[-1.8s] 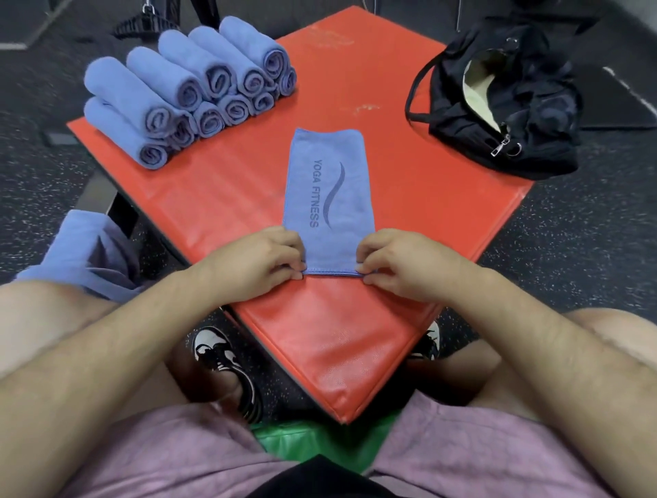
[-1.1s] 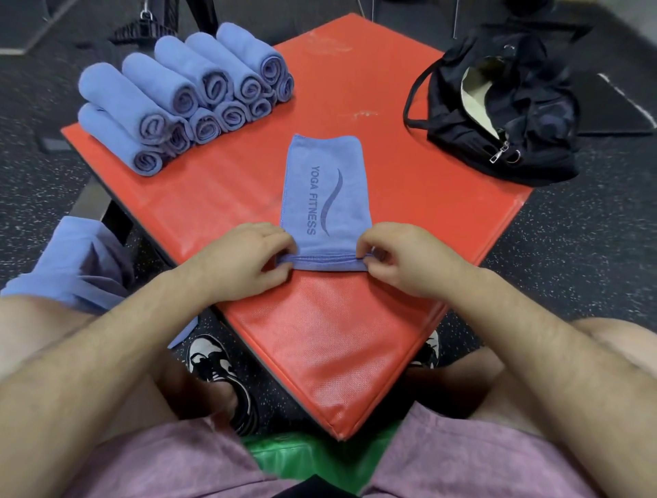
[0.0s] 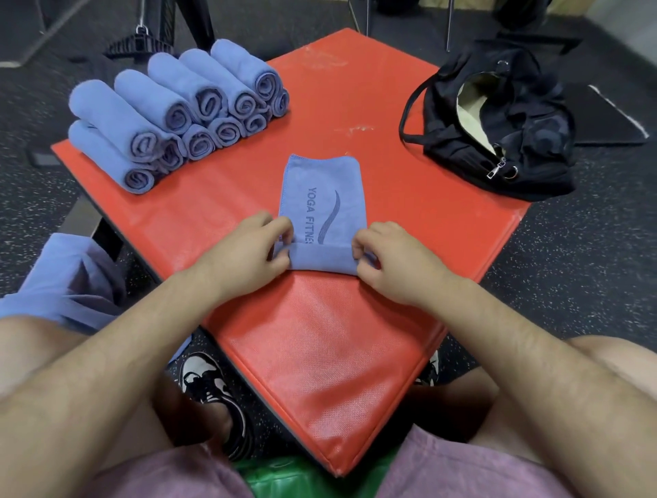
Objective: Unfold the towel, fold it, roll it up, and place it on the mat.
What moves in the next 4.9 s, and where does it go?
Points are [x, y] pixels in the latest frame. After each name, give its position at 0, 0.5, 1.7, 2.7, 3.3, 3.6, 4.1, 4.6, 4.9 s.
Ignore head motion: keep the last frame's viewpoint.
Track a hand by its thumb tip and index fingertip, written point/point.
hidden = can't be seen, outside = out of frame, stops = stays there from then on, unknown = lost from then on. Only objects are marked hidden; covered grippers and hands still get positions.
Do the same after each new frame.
blue towel with Yoga Fitness logo: [322, 219] [323, 213] [323, 238] [325, 242] [320, 204] [288, 142] [199, 54] [110, 51] [114, 81]
left hand: [285, 253]/[287, 244] [285, 255]/[290, 245] [285, 238]/[294, 232] [312, 258]/[314, 221] [300, 218]/[302, 195] [288, 170]/[262, 149] [179, 83]/[144, 16] [99, 85]/[77, 51] [107, 111]/[105, 90]
right hand: [364, 262]/[361, 260] [365, 265]/[360, 251] [351, 240]/[351, 236] [345, 254]/[338, 225] [351, 214]/[342, 174] [280, 142]/[301, 126] [168, 67]/[194, 34] [84, 59]/[100, 39] [96, 65]/[105, 79]

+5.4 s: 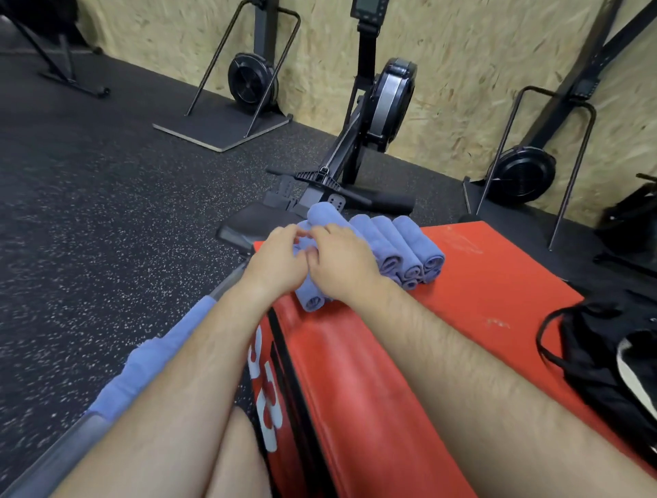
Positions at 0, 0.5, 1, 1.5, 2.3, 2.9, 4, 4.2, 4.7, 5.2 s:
blue towel with Yoga Fitness logo: [327, 219] [338, 237] stops
blue towel: [149, 359] [183, 375] [176, 378] [165, 401] [171, 358] [153, 303] [465, 390] [453, 388] [459, 394] [465, 395]
blue towel: hidden hidden hidden hidden hidden [172, 438] [222, 371] stops
left hand: [304, 252]/[306, 237] [137, 361]/[142, 343] [134, 395]/[137, 394] [120, 349]/[125, 349] [119, 282]/[121, 279] [138, 167]/[145, 168] [468, 334]/[460, 320] [429, 352]/[420, 349] [417, 361]/[406, 361] [423, 365]/[415, 370]
right hand: [311, 246]/[315, 237] [173, 358]/[174, 336] [165, 398]/[171, 385] [138, 357]/[143, 359] [133, 291]/[139, 279] [183, 284]/[179, 289] [612, 416]/[605, 386] [617, 458]/[609, 446] [571, 456]/[598, 474] [584, 452]/[584, 461]

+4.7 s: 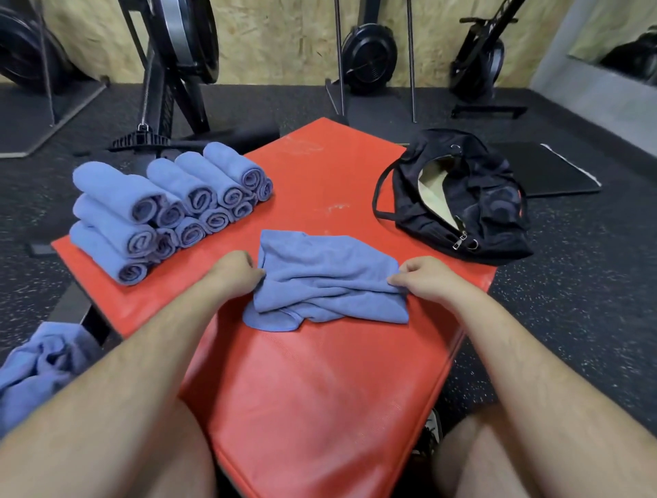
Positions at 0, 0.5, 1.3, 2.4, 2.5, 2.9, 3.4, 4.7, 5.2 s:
blue towel: [326, 279] [326, 280] [309, 210] [322, 164] [323, 146] [321, 264] [312, 295] [318, 338] [316, 335]
left hand: [260, 272]/[248, 277] [262, 273]/[252, 281] [124, 0]/[120, 22] [177, 42]/[193, 52] [178, 57]/[193, 63] [228, 259]/[229, 267] [262, 314]/[263, 308] [274, 245]/[273, 239] [267, 246]/[261, 245]
right hand: [391, 281]/[406, 285] [394, 274]/[396, 280] [472, 54]/[450, 56] [456, 79]/[443, 75] [451, 100]/[441, 94] [411, 278]/[407, 275] [365, 323]/[362, 308] [367, 247]/[365, 241] [375, 242]/[373, 241]

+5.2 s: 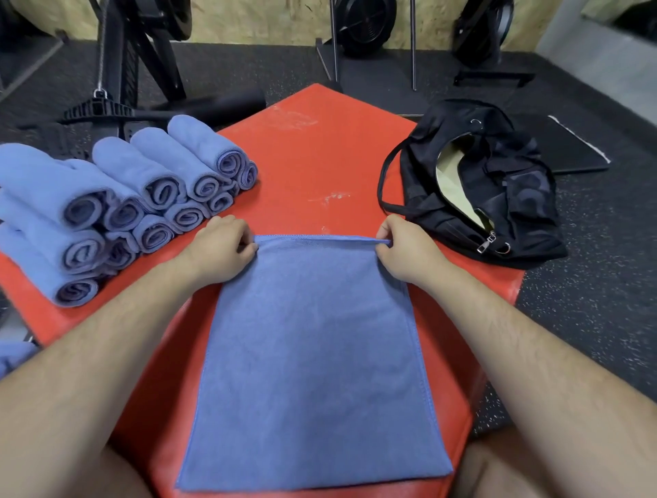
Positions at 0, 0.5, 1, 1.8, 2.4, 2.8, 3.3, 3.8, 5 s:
blue towel: [316, 359] [320, 358] [319, 352] [312, 322] [309, 324] [307, 378] [308, 391] [299, 364] [298, 379]
left hand: [254, 248]/[246, 248] [259, 243]/[247, 243] [259, 238]/[251, 238] [244, 195]/[230, 209] [216, 227]/[213, 230] [186, 367]/[178, 364] [200, 453]/[192, 430] [258, 465]/[255, 440] [252, 447]/[265, 374]
right hand: [386, 244]/[383, 242] [400, 243]/[394, 243] [399, 245]/[390, 237] [400, 215]/[394, 223] [410, 243]/[402, 241] [430, 383]/[421, 375] [417, 451]/[411, 435] [418, 369]/[398, 361] [356, 445]/[345, 419]

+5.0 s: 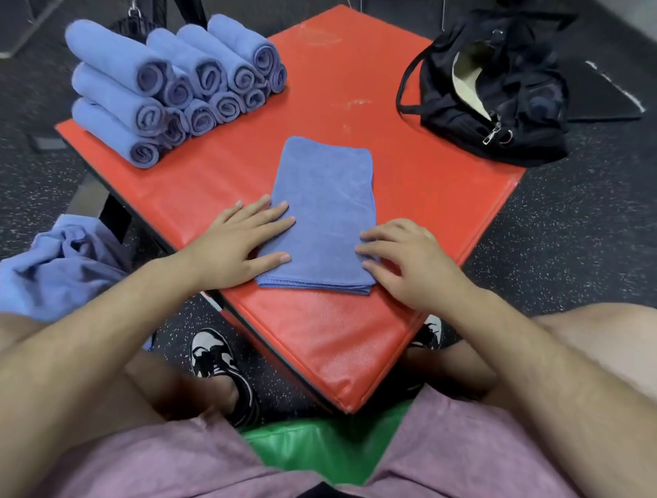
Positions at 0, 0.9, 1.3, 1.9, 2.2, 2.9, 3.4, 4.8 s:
blue towel: [322, 216] [320, 208] [321, 208] [322, 208] [322, 207] [327, 208] [331, 209] [348, 164]
left hand: [286, 257]/[295, 220] [268, 252]/[280, 247] [267, 253]/[278, 249] [275, 228]/[277, 229] [274, 250]/[278, 228] [288, 241]/[287, 209] [296, 202]/[302, 192] [347, 178]/[345, 138]
right hand: [365, 262]/[357, 251] [368, 262]/[360, 259] [366, 278]/[360, 267] [369, 245]/[362, 241] [364, 263]/[358, 242] [363, 252]/[363, 225] [369, 212]/[365, 206] [349, 176]/[360, 168]

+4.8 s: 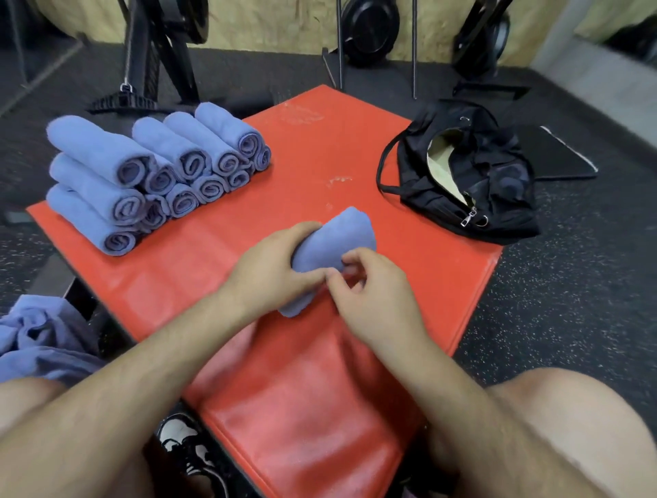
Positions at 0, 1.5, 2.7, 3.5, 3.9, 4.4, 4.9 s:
blue towel: [331, 252] [120, 119] [128, 121] stops
blue towel: [43, 337] [43, 337] [29, 367] outside [10, 123] [320, 264] [314, 265]
left hand: [330, 270]/[327, 228] [117, 140]/[103, 127] outside outside outside [281, 197]/[263, 185] [296, 238]/[281, 243]
right hand: [332, 269]/[342, 259] [119, 121]/[133, 110] [21, 370]/[15, 347] outside outside [370, 192]/[361, 202] [330, 237]/[342, 242]

